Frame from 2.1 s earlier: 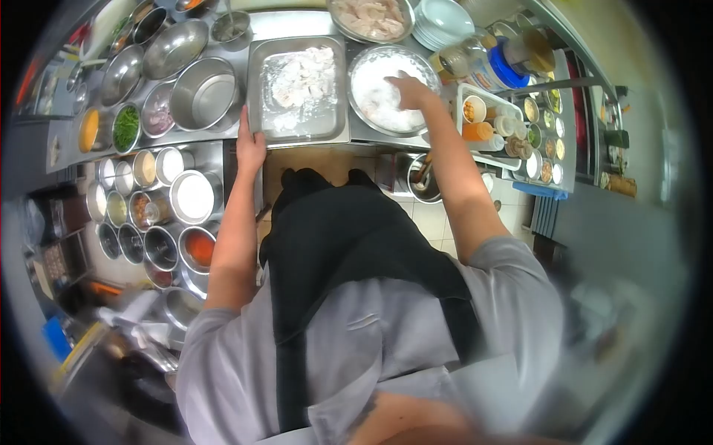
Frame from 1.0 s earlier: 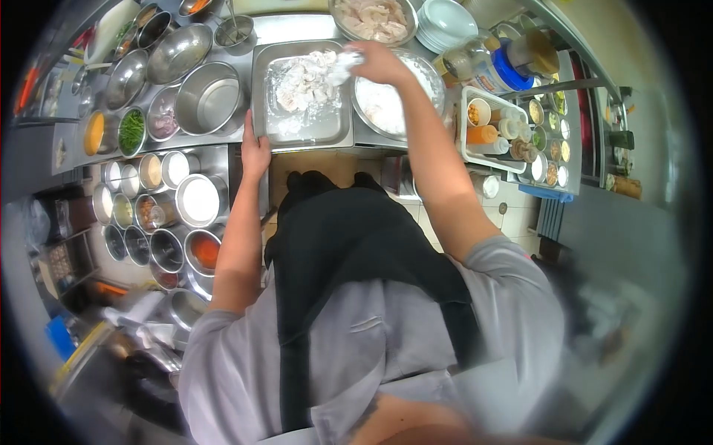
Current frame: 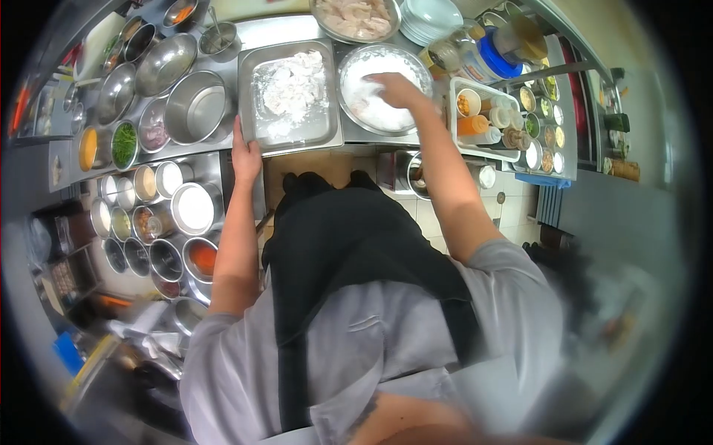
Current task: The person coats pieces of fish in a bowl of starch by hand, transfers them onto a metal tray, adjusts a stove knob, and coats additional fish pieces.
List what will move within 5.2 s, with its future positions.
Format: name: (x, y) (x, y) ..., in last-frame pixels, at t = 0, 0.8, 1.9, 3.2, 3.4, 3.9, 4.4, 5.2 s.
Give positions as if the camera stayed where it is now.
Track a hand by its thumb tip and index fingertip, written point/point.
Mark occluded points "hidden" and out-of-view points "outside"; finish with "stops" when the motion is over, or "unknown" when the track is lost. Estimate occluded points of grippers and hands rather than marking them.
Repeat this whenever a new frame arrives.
starch-coated fish piece: (373, 88) (381, 66) (261, 104) (261, 104) (261, 104) (261, 104) (261, 104) hidden
right hand: (383, 90)/(368, 76) (390, 71)/(384, 55) (302, 91)/(301, 73) (394, 91)/(382, 80) (401, 80)/(388, 71) (394, 82)/(382, 79) (390, 74)/(386, 65) (343, 33)/(341, 2)

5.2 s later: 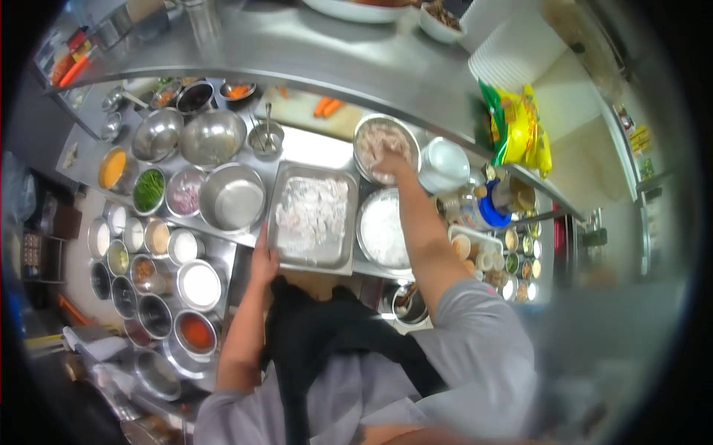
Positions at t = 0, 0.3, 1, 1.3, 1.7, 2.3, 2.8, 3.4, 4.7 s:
handful of raw fish pieces: (382, 145) (381, 139) (385, 145) (398, 145) (423, 147) (394, 232) (388, 229) (381, 226) (386, 235)
right hand: (371, 171)/(376, 140) (370, 170)/(384, 134) (380, 152)/(389, 134) (388, 145)/(389, 137) (414, 149)/(411, 143) (403, 235)/(402, 210) (407, 223)/(406, 212) (377, 240)/(396, 215) (397, 231)/(395, 206)

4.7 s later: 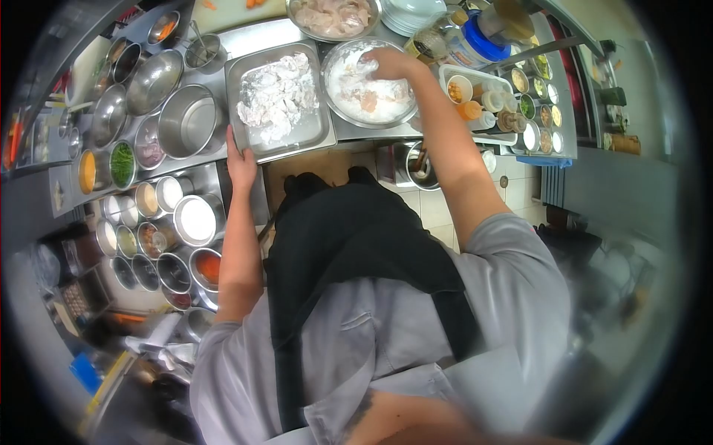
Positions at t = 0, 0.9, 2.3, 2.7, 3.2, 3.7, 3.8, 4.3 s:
right hand: (373, 81)/(362, 56) (366, 104)/(349, 65) (367, 77)/(353, 61) (356, 89)/(347, 67) (370, 67)/(367, 52) (365, 67)/(365, 59) (362, 71)/(363, 64) (357, 73)/(353, 60)

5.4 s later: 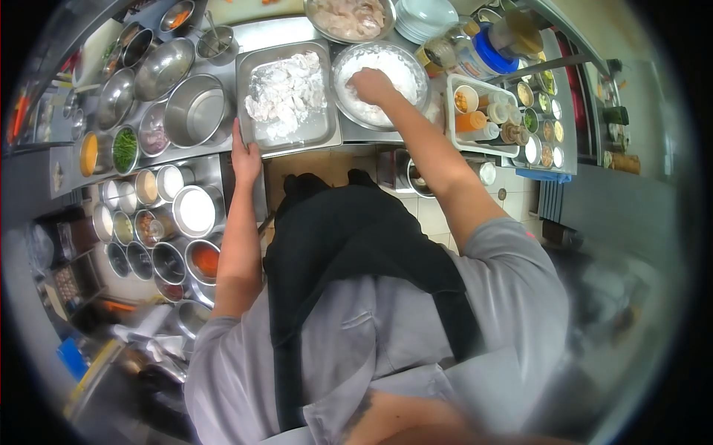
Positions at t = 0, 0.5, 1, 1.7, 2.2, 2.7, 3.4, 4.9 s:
starch-coated fish piece: hidden hidden hidden (378, 64) (374, 59) (349, 86) (356, 75) hidden
right hand: (361, 86)/(351, 84) (361, 84)/(349, 73) (367, 92)/(358, 76) (378, 71)/(376, 61) (370, 69)/(377, 52) (356, 97)/(348, 72) (356, 83)/(359, 64) (385, 68)/(377, 54)

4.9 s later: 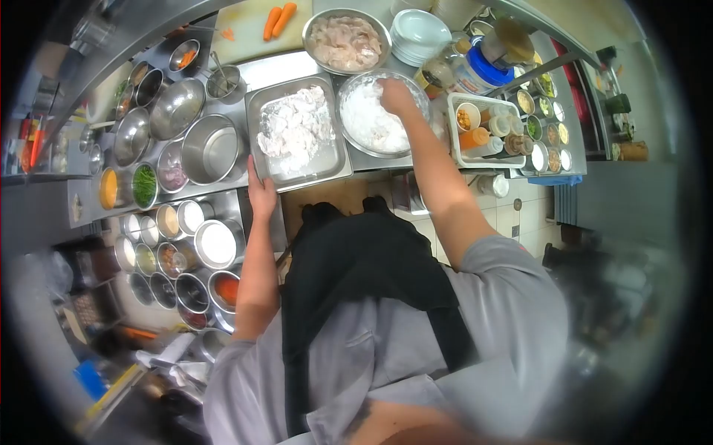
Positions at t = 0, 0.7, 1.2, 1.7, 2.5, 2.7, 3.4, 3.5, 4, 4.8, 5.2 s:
starch-coated fish piece: (379, 90) (382, 83) (364, 97) (380, 112) (387, 92) (381, 98) (362, 107) (369, 97) (297, 104) hidden hidden
right hand: (386, 96)/(377, 82) (380, 89)/(380, 79) (365, 106)/(363, 90) (386, 119)/(375, 108) (383, 102)/(386, 88) (381, 105)/(385, 87) (366, 115)/(364, 94) (372, 105)/(371, 84) (300, 111)/(303, 91) (404, 105)/(404, 94) (409, 114)/(408, 107)

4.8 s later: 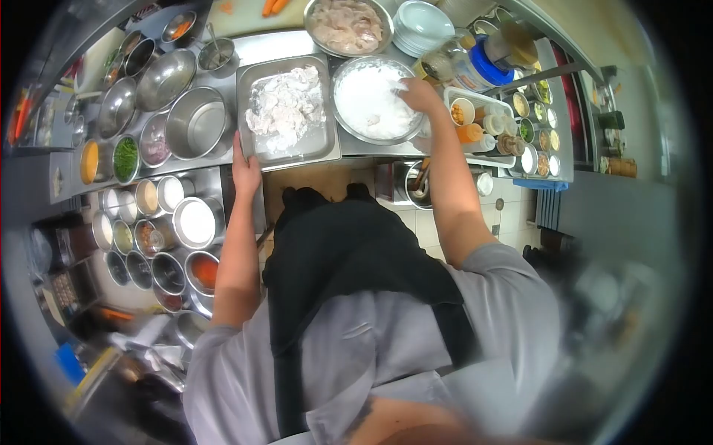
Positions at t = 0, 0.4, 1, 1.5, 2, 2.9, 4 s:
starch-coated fish piece: (399, 87) (398, 98) (396, 86) (395, 73) (298, 82) hidden hidden
starch-coated fish piece: hidden hidden hidden hidden hidden (380, 80) (302, 81)
right hand: (401, 93)/(402, 82) (405, 102)/(404, 95) (392, 91)/(399, 73) (393, 80)/(395, 62) (305, 88)/(299, 72) (375, 86)/(378, 70) (310, 93)/(310, 79)

